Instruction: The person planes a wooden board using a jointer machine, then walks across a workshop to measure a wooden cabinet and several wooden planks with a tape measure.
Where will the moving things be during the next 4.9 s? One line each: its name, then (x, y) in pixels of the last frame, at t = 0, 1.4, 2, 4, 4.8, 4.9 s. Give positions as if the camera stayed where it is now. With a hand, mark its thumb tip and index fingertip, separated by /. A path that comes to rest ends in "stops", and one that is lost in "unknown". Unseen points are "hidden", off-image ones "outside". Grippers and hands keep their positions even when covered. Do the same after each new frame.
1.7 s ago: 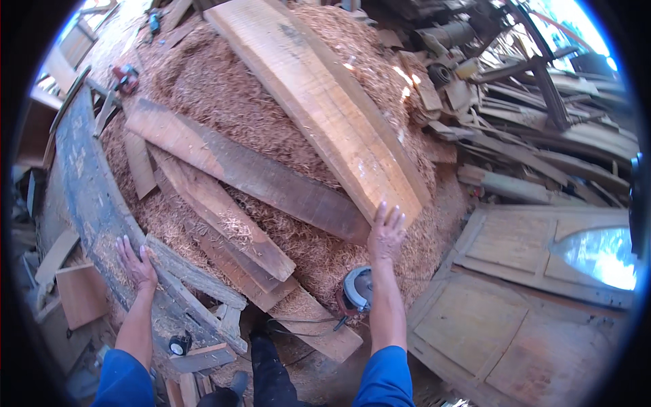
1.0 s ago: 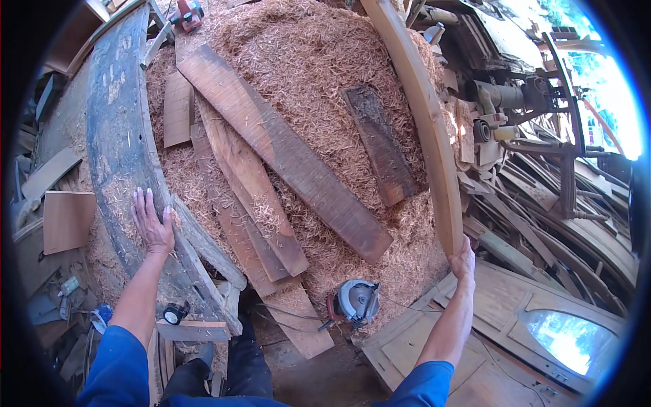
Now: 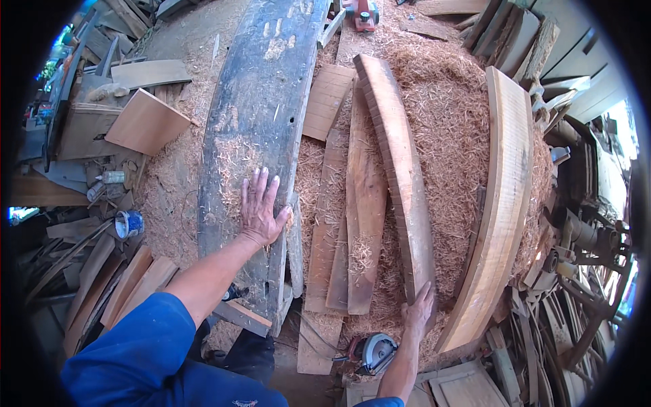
long dark-stained reddish plank: (404, 178) (410, 195) (412, 263) stops
tapered plank with rough edge: (365, 193) (365, 193) (373, 179) (393, 181) stops
thick brown board with bark edge: (339, 270) (339, 270) (339, 270) (372, 227) (342, 204) (346, 205)
right hand: (408, 305)/(431, 283) (416, 274)/(428, 272) (360, 206)/(384, 190) (353, 314)/(371, 286) (326, 303)/(344, 287) (327, 302)/(347, 286)

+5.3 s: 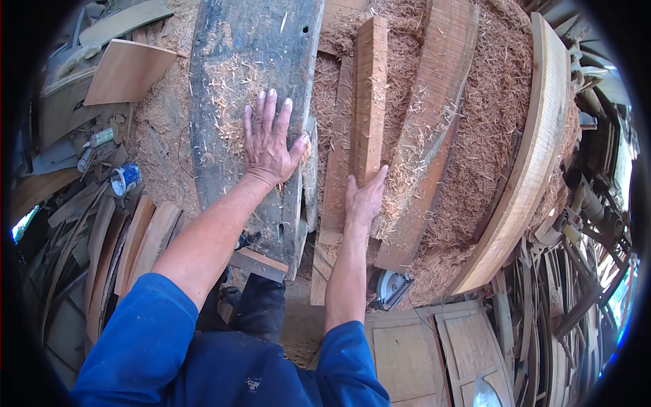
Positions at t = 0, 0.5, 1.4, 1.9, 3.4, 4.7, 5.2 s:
thick brown board with bark edge: (367, 137) (368, 130) (328, 234) (255, 180) (231, 163) (234, 157) (177, 210)
black tape measure with yellow blade: (244, 239) (244, 239) (244, 239) (231, 233) (176, 259) (175, 235) (178, 246)
left hand: (303, 136)/(288, 99) (305, 138)/(290, 99) (287, 192)/(286, 151) (230, 251)/(236, 231) (184, 264)/(191, 258) (185, 233)/(195, 226) (187, 236)/(187, 226)
right hand: (352, 181)/(385, 169) (358, 165)/(382, 161) (295, 285)/(317, 292) (241, 241)/(263, 240) (223, 248)/(247, 225) (216, 239)/(244, 222) (169, 272)/(174, 247)

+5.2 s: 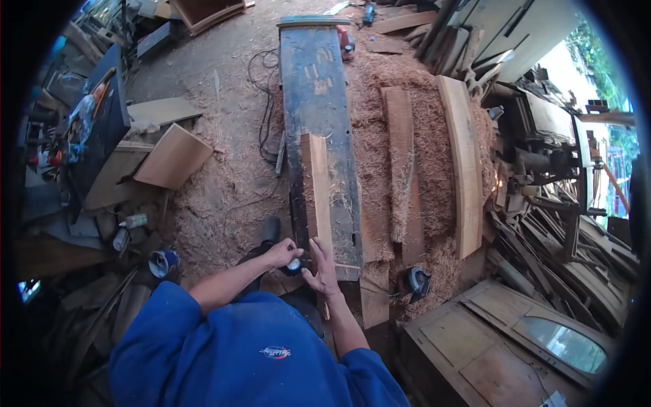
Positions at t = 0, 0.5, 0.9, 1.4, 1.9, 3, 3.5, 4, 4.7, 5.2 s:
thick brown board with bark edge: (318, 219) (320, 220) (324, 220) (333, 219) (333, 225) (204, 211) (196, 198) outside hidden hidden
black tape measure with yellow blade: (292, 265) (313, 255) (349, 224) (365, 225) (371, 230) hidden hidden (262, 44) hidden hidden
left hand: (303, 251)/(296, 251) (317, 244)/(317, 245) (330, 240)/(312, 231) (343, 246)/(325, 229) (343, 245)/(324, 227) (212, 224)/(204, 209) (202, 213)/(194, 198) outside unknown
right hand: (302, 270)/(315, 243) (322, 253)/(321, 239) (346, 226)/(350, 226) (363, 226)/(368, 226) (365, 231)/(368, 230) (334, 266)/(337, 266) (287, 185)/(293, 177) (262, 40)/(272, 37) unknown

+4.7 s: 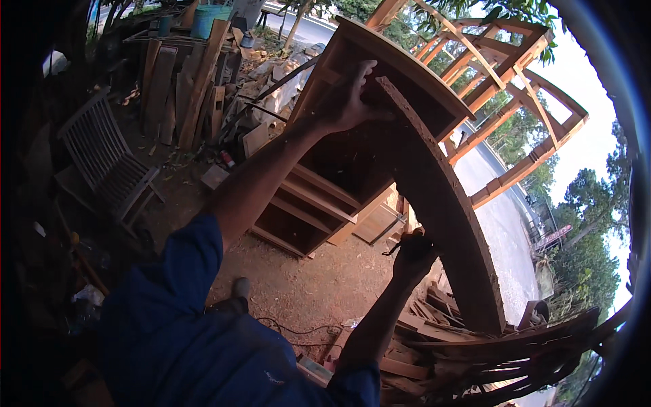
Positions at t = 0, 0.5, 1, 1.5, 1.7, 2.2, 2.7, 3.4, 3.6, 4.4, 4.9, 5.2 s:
thick brown board with bark edge: (442, 198) (443, 127) (434, 120) (435, 119) (433, 132) (476, 132) (428, 110) (414, 107) (413, 105) (412, 106) (419, 120) (426, 128)
black tape measure with yellow blade: (414, 244) (442, 172) (440, 168) (440, 167) (442, 177) (482, 171) hidden hidden hidden (473, 138) (498, 193) (481, 209)
left hand: (393, 126)/(397, 85) (393, 86)/(389, 67) (393, 87)/(390, 67) (393, 83)/(386, 73) (382, 104)/(379, 92) (395, 150)/(383, 120) (372, 83)/(346, 68) (379, 78)/(373, 68) (379, 79)/(374, 72) (375, 84)/(370, 72) (365, 82)/(360, 78) (353, 77)/(347, 73)
right hand: (443, 249)/(434, 234) (451, 165)/(447, 160) (448, 158)/(442, 158) (455, 157)/(444, 156) (462, 169)/(451, 162) (473, 158)/(476, 155) (470, 136)/(473, 128) (461, 137)/(466, 120) (466, 142)/(470, 123) (464, 147)/(473, 130) (488, 185)/(512, 180) (495, 200)/(490, 196)

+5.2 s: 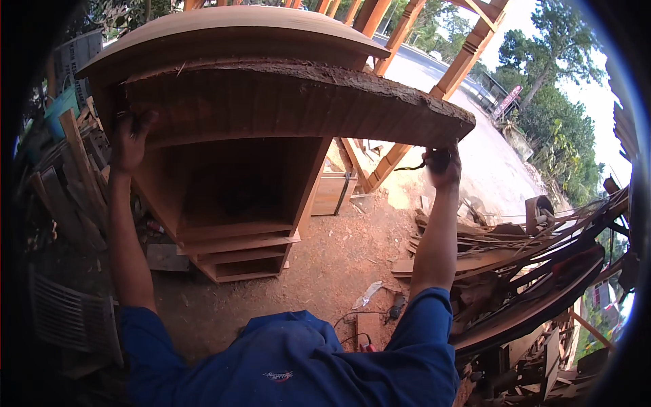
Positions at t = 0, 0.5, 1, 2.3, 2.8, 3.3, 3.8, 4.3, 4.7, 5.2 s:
thick brown board with bark edge: (300, 104) (223, 227) (137, 288) (139, 320) (147, 312) (153, 312) (145, 301) (143, 300) (145, 297) (140, 291)
black tape measure with yellow blade: (437, 159) (337, 250) (308, 292) (207, 295) (199, 302) (202, 296) (183, 276) (162, 260) (164, 257) (168, 263)
left hand: (151, 116)/(146, 112) (164, 271)/(154, 236) (104, 315)/(103, 302) (83, 299)/(87, 290) (89, 289)/(95, 282) (92, 284)/(95, 275) (93, 280)/(97, 272) (92, 278)/(95, 269) (94, 275)/(97, 266) (100, 276)/(102, 268)
right hand: (453, 141)/(443, 136) (356, 224)/(343, 219) (296, 271)/(290, 282) (211, 299)/(191, 297) (205, 308)/(186, 305) (210, 298)/(189, 295) (189, 284)/(170, 279) (167, 265)/(149, 260) (169, 264)/(150, 257) (173, 266)/(155, 260)

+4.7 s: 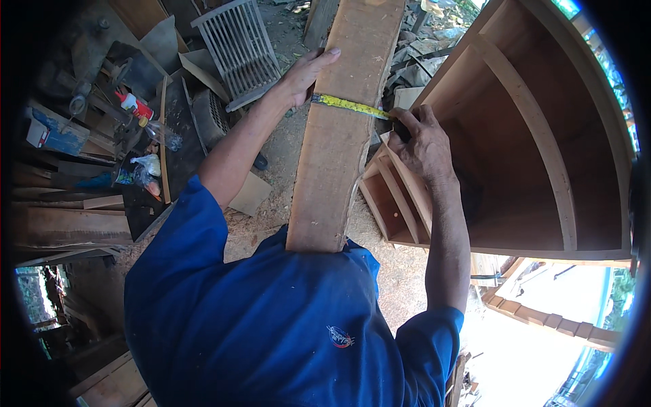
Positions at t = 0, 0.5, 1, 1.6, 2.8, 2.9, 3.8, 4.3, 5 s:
thick brown board with bark edge: (342, 117) (344, 109) (343, 103) (357, 46) (341, 75) (341, 76) (320, 125) (303, 188) (321, 201)
black tape measure with yellow blade: (403, 127) (399, 134) (399, 129) (442, 94) (416, 113) (415, 114) (384, 142) (357, 307) (347, 305)
left hand: (338, 52)/(342, 54) (338, 59)/(341, 60) (335, 54)/(338, 55) (353, 74)/(331, 54) (342, 96)/(329, 50) (341, 97)/(328, 52) (309, 139)/(301, 118) (292, 199)/(292, 180) (315, 206)/(323, 194)
right hand: (399, 135)/(396, 112) (397, 141)/(395, 119) (392, 139)/(391, 114) (434, 97)/(441, 71) (410, 116)/(416, 94) (408, 116)/(414, 95) (375, 144)/(384, 134) (357, 298)/(355, 301) (345, 302)/(345, 300)

